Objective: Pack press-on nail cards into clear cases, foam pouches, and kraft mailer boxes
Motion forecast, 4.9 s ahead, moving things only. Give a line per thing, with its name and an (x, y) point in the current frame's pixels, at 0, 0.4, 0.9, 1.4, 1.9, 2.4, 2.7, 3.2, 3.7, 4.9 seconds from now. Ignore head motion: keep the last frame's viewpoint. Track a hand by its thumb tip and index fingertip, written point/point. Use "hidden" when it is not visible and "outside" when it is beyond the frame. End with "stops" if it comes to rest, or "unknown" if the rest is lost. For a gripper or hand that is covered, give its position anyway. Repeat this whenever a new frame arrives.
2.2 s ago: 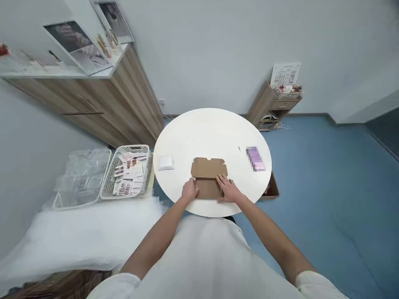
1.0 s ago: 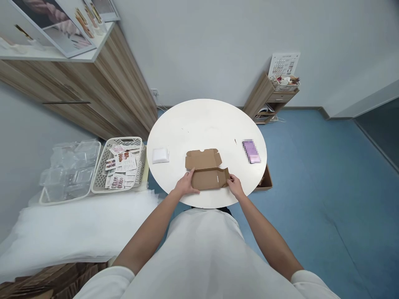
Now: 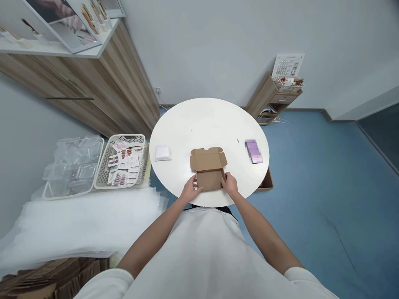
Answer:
kraft mailer box: (209, 170) (212, 167) (218, 160) (218, 158) (218, 158) (218, 158) (218, 158) (218, 158) (218, 158) (220, 154)
white foam pouch: (163, 153) (163, 153) (163, 153) (163, 153) (163, 153) (171, 159) (188, 162) (220, 167) (221, 168) (220, 164)
left hand: (202, 187)/(196, 174) (205, 186)/(199, 174) (214, 180)/(209, 169) (187, 170)/(179, 166) (157, 158)/(152, 154) (168, 166)/(166, 160) (183, 171)/(182, 163) (214, 179)/(215, 170) (216, 181)/(218, 174) (201, 153)/(205, 155)
right hand: (224, 181)/(223, 178) (225, 177)/(225, 174) (231, 171)/(230, 166) (213, 168)/(214, 158) (171, 154)/(175, 151) (178, 162)/(179, 158) (196, 166)/(197, 162) (226, 174)/(224, 169) (225, 176)/(222, 170) (239, 149)/(231, 149)

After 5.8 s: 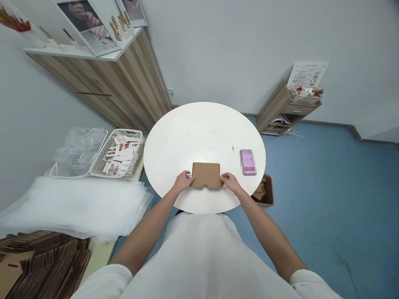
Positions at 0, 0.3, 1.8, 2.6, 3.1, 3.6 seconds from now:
left hand: (195, 176)/(191, 174) (195, 179)/(189, 175) (193, 169)/(194, 163) (191, 166)/(193, 163) (192, 171)/(193, 165) (187, 183)/(189, 175)
right hand: (221, 178)/(221, 178) (219, 182)/(220, 179) (223, 166)/(224, 174) (221, 167)/(220, 164) (219, 171)/(219, 166) (213, 186)/(215, 178)

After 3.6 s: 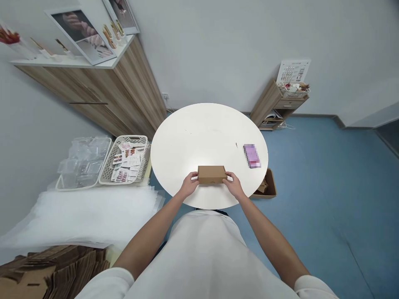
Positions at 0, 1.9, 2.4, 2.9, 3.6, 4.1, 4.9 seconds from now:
kraft mailer box: (212, 174) (291, 185) (292, 176) hidden hidden hidden hidden
right hand: (225, 180)/(225, 172) (302, 192)/(303, 191) (294, 192)/(294, 188) (228, 179)/(226, 176) (172, 184)/(170, 184) (136, 180)/(135, 179) (128, 174)/(127, 170)

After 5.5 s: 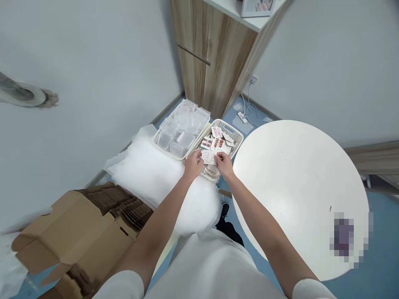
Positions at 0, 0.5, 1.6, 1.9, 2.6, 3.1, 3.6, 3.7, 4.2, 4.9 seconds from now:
press-on nail card: (208, 157) (245, 187) (299, 235) (301, 238) (273, 216) (246, 193) (244, 187) (245, 187) (243, 180) (244, 177)
left hand: (201, 160)/(202, 152) (235, 186)/(234, 180) (294, 234)/(288, 219) (294, 242)/(293, 222) (264, 220)/(268, 208) (238, 197)/(241, 185) (238, 193)/(240, 182) (239, 194)/(239, 182) (237, 188)/(238, 178) (236, 183)/(237, 172)
right hand: (215, 156)/(215, 157) (256, 194)/(252, 192) (318, 246)/(311, 237) (319, 244)/(311, 235) (279, 228)/(282, 212) (250, 202)/(253, 190) (247, 195)/(249, 184) (246, 196)/(250, 185) (246, 193)/(250, 182) (247, 189)/(251, 180)

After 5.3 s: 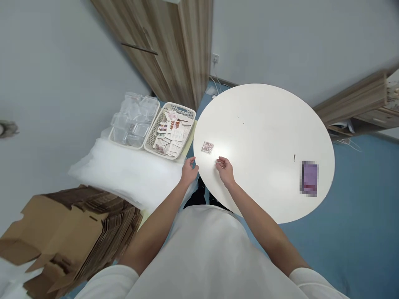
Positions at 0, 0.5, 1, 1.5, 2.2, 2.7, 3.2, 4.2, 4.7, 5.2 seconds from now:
clear plastic case: hidden hidden hidden hidden (126, 113) (118, 117) (139, 158) (234, 194) (261, 184) (267, 186)
left hand: (197, 166)/(195, 158) (179, 191)/(177, 183) (139, 180)/(137, 173) (120, 133)/(117, 128) (117, 109)/(117, 104) (111, 118)/(104, 110) (130, 164)/(121, 150) (233, 187)/(228, 156) (253, 185)/(247, 175) (262, 188)/(257, 173)
right hand: (218, 166)/(219, 158) (198, 179)/(198, 174) (156, 172)/(157, 167) (140, 129)/(138, 119) (135, 120)/(128, 106) (127, 125)/(124, 108) (152, 162)/(155, 152) (246, 194)/(246, 191) (277, 190)/(275, 188) (278, 195)/(277, 195)

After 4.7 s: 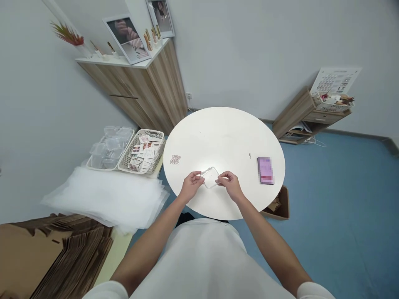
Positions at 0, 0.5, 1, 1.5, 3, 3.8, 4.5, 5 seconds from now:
clear plastic case: (210, 177) (217, 179) (217, 180) (219, 184) (228, 185) (225, 183) (222, 181) (222, 180)
left hand: (203, 179)/(201, 173) (211, 181)/(210, 171) (212, 180)/(213, 172) (213, 196)/(214, 172) (221, 196)/(220, 182) (220, 193)/(217, 182) (216, 194)/(217, 184) (215, 193)/(216, 185)
right hand: (219, 178)/(221, 178) (225, 184)/(227, 185) (220, 196)/(223, 183) (223, 196)/(223, 185) (237, 177)/(232, 179) (233, 195)/(232, 184) (228, 193)/(227, 184) (226, 191)/(228, 183)

